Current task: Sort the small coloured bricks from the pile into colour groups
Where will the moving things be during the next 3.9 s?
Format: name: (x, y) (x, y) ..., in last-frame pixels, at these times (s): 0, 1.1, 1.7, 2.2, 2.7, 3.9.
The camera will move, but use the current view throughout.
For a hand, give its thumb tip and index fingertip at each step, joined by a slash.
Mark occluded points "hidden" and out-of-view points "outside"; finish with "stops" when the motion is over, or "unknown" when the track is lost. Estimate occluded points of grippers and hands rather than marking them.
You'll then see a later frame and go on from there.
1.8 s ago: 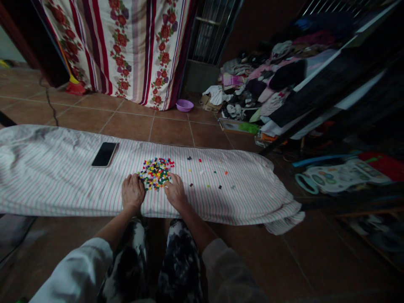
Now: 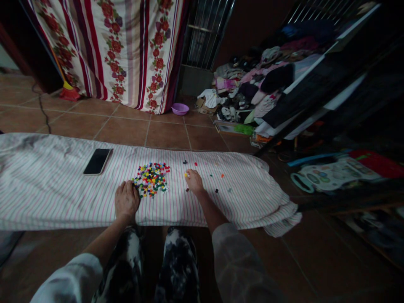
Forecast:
left hand: (135, 189)/(133, 182) (132, 188)/(131, 181) (137, 205)/(123, 194) (139, 207)/(126, 193) (138, 210)/(127, 194) unknown
right hand: (188, 177)/(186, 174) (169, 190)/(167, 185) (171, 192)/(167, 185) (173, 202)/(167, 190) (173, 195)/(169, 188) (170, 191)/(169, 189)

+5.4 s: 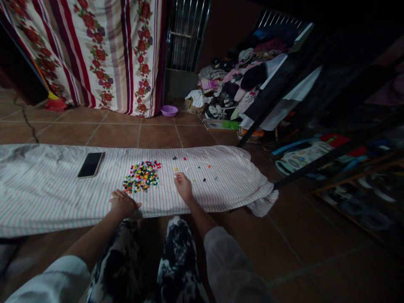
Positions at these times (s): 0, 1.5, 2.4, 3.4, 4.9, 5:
white brick: (175, 174) hidden (186, 169) stops
white brick: hidden hidden hidden (158, 181) (185, 171) (187, 170)

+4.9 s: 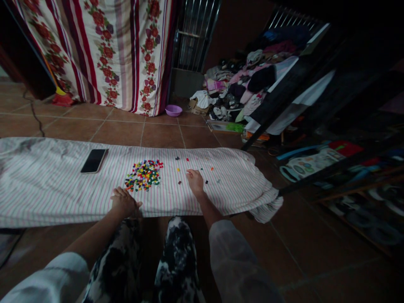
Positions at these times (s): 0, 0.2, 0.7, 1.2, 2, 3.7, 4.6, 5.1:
orange brick: hidden hidden hidden hidden hidden (156, 182) (203, 169) (215, 169)
right hand: (189, 174)/(186, 172) (192, 174)/(190, 171) (192, 172)/(191, 170) (191, 172)/(191, 169) (184, 172)/(182, 169) (155, 185)/(153, 184) (204, 171)/(202, 170) (217, 171)/(215, 171)

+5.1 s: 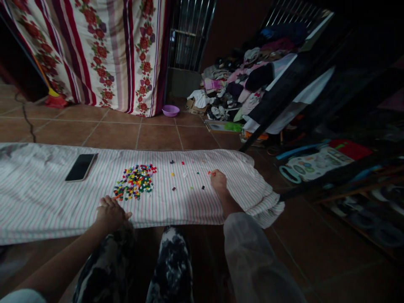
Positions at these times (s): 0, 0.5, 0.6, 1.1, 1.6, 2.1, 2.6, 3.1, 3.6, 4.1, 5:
white brick: hidden hidden hidden hidden hidden (149, 196) (153, 191) (177, 176) (189, 171) (186, 173) hidden
right hand: (214, 175)/(211, 175) (213, 175)/(209, 173) (214, 176)/(210, 173) (199, 172)/(196, 168) (159, 189)/(156, 188) (149, 197)/(147, 195) (156, 196)/(152, 194) (179, 179)/(175, 175) (192, 173)/(189, 169) (189, 174)/(184, 170) (185, 174)/(180, 169)

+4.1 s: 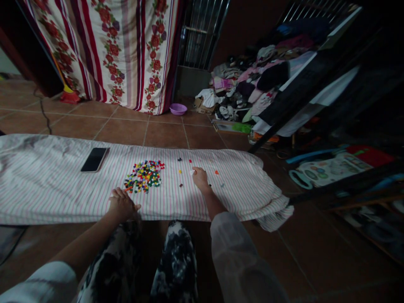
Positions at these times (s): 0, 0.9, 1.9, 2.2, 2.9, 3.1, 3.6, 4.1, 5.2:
grey brick: hidden hidden hidden (155, 185) (160, 183) (164, 186) (211, 187) (224, 186) (224, 186)
right hand: (196, 173)/(191, 169) (193, 172)/(188, 167) (155, 188)/(153, 186) (155, 189)/(154, 187) (161, 187)/(158, 185) (165, 190)/(163, 186) (213, 189)/(210, 186) (227, 189)/(225, 186) (226, 190)/(224, 185)

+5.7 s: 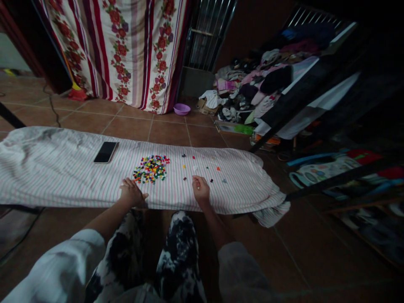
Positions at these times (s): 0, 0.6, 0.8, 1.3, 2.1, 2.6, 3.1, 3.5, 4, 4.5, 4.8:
lime green brick: hidden hidden hidden hidden (146, 167) (148, 168) (179, 174) (205, 181) (201, 179) stops
right hand: (195, 181)/(192, 178) (165, 184)/(161, 181) (163, 181)/(158, 179) (152, 174)/(149, 173) (145, 172)/(142, 173) (149, 172)/(147, 170) (180, 178)/(178, 176) (207, 184)/(203, 181) (203, 183)/(200, 179) stops

